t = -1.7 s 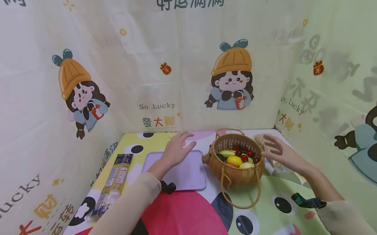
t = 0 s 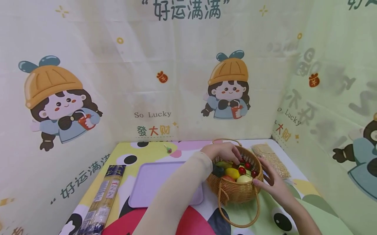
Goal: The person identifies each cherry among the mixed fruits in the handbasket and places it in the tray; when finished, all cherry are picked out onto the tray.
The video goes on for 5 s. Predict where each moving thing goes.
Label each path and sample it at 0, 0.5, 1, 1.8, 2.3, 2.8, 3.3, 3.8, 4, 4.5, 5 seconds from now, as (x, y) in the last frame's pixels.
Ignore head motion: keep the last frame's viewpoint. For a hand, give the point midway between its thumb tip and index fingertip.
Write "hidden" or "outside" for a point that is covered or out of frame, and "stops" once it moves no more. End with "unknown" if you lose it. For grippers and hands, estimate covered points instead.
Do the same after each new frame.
red cherry: hidden hidden hidden (240, 160) (229, 150) (198, 149) (184, 160) (181, 171) (182, 172) (184, 172) hidden
left hand: (241, 163) (241, 166) (242, 168) (239, 160) (234, 153) (204, 151) (188, 162) (184, 174) (185, 176) (186, 175) (195, 164)

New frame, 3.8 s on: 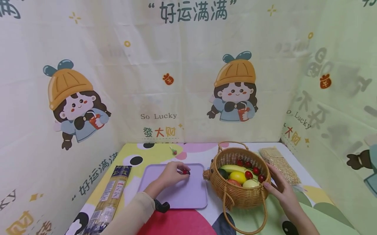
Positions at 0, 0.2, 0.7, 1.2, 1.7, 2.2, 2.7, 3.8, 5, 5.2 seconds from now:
red cherry: (249, 175) (249, 175) (249, 175) (249, 175) (249, 175) (249, 175) (249, 175) (248, 171) (215, 150) (206, 153)
left hand: (189, 175) (189, 177) (190, 177) (198, 166) (238, 167) (249, 167) (251, 173) (250, 173) (219, 152) (209, 154)

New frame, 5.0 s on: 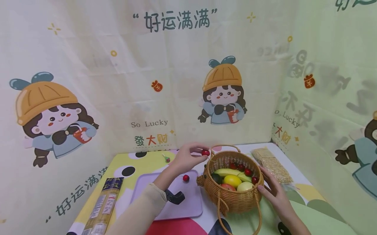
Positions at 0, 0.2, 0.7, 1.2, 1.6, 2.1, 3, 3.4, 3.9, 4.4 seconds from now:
red cherry: (206, 153) (197, 156) (176, 169) (170, 176) (166, 179) stops
left hand: (208, 154) (200, 157) (177, 171) (170, 177) (166, 181) (166, 181) (225, 169) (238, 168) (242, 169) (240, 172)

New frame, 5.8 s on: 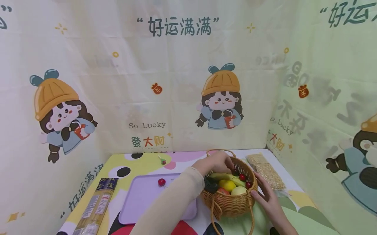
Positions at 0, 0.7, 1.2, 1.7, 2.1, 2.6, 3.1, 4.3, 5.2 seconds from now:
red cherry: hidden (206, 168) (163, 176) (146, 180) (144, 183) stops
left hand: (233, 173) (210, 171) (164, 178) (146, 182) (144, 185) (144, 185) (182, 180) (239, 173) (237, 180)

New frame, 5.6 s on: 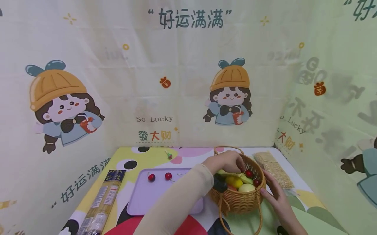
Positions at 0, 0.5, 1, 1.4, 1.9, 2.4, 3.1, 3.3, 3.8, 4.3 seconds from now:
red cherry: hidden (233, 165) (200, 178) (191, 189) (189, 197) hidden hidden hidden hidden hidden
left hand: (244, 174) (239, 170) (204, 180) (194, 191) (193, 200) (206, 187) (248, 173) (251, 171) (255, 176) (252, 178)

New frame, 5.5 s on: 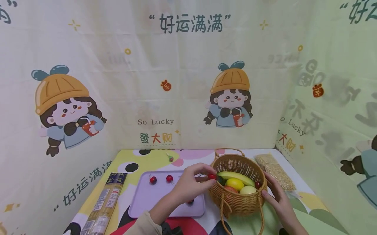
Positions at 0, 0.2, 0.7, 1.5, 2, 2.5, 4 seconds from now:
red cherry: (212, 178) (195, 184) (171, 198) stops
left hand: (216, 180) (197, 186) (173, 201) (171, 205) (193, 194) (242, 181) (261, 186)

